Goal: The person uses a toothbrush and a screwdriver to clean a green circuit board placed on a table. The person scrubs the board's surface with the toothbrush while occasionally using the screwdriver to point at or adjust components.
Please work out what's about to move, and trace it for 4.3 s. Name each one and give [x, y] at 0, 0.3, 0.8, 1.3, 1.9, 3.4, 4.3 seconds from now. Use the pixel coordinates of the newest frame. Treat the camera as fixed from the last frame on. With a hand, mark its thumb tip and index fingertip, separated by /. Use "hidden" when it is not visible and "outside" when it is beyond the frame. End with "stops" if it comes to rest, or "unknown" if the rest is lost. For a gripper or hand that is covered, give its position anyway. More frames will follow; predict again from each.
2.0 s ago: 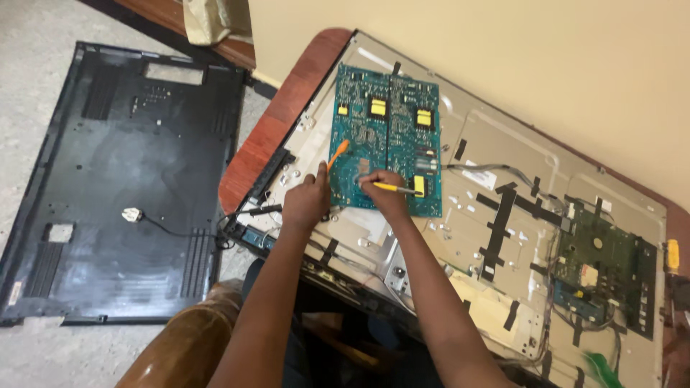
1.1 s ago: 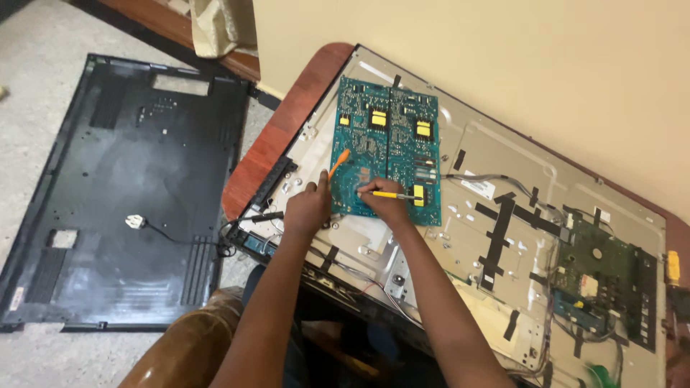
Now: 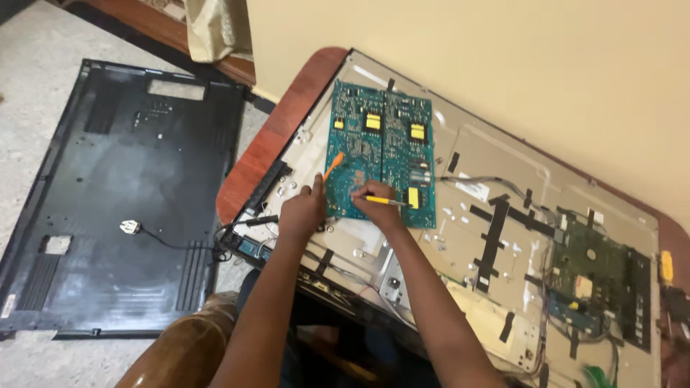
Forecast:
orange toothbrush: [329, 171] [330, 170] [330, 170] [330, 171] [331, 170] [328, 170] [312, 165]
yellow-handled screwdriver: [378, 199] [391, 198] [379, 218] [373, 214] [372, 215] [369, 207] [384, 207]
left hand: [324, 199]/[321, 177] [322, 196]/[319, 175] [321, 196]/[319, 174] [323, 197]/[319, 176] [322, 195]/[318, 175] [323, 196]/[318, 176] [313, 188]/[306, 170]
right hand: [357, 200]/[359, 198] [363, 193]/[363, 188] [362, 204]/[364, 201] [361, 203]/[363, 201] [359, 204]/[363, 201] [366, 200]/[370, 193] [375, 195]/[379, 188]

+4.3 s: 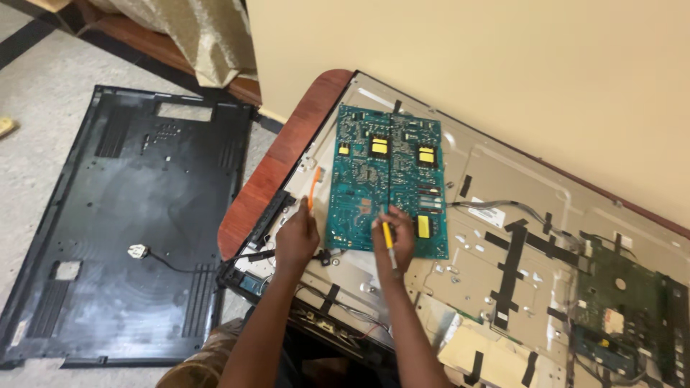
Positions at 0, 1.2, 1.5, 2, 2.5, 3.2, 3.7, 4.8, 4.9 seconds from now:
orange toothbrush: [312, 193] [325, 193] [326, 197] [329, 197] [328, 202] [329, 200] [331, 197] [326, 191] [324, 190]
yellow-handled screwdriver: [388, 237] [362, 230] [362, 232] [360, 232] [357, 234] [357, 233] [362, 232] [394, 190] [389, 191]
left hand: [313, 217]/[306, 198] [332, 222]/[319, 198] [333, 221]/[321, 199] [332, 223]/[323, 199] [330, 223]/[321, 199] [330, 223]/[322, 200] [333, 224]/[323, 199] [337, 215]/[320, 186] [336, 215]/[319, 187]
right hand: [377, 224]/[382, 217] [356, 217]/[359, 213] [355, 218]/[359, 215] [356, 217]/[360, 214] [353, 217]/[356, 215] [353, 218]/[357, 216] [359, 217]/[362, 215] [367, 200]/[371, 196] [364, 201]/[371, 197]

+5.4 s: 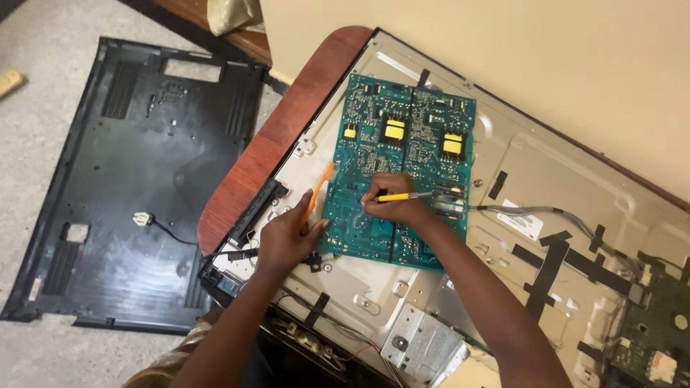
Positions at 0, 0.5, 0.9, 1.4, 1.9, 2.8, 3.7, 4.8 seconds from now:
yellow-handled screwdriver: [395, 197] [397, 200] [395, 196] [395, 197] [392, 195] [388, 197] [389, 236] [434, 237]
left hand: [329, 227]/[311, 191] [329, 224]/[311, 188] [331, 226]/[314, 191] [327, 223]/[311, 188] [327, 227]/[312, 192] [326, 224]/[311, 189] [309, 230]/[309, 199] [303, 233]/[300, 211]
right hand: [367, 205]/[374, 202] [365, 205]/[370, 202] [367, 206]/[371, 204] [363, 204]/[365, 202] [363, 207]/[366, 205] [355, 206]/[361, 203] [392, 213]/[384, 199] [419, 201]/[419, 191]

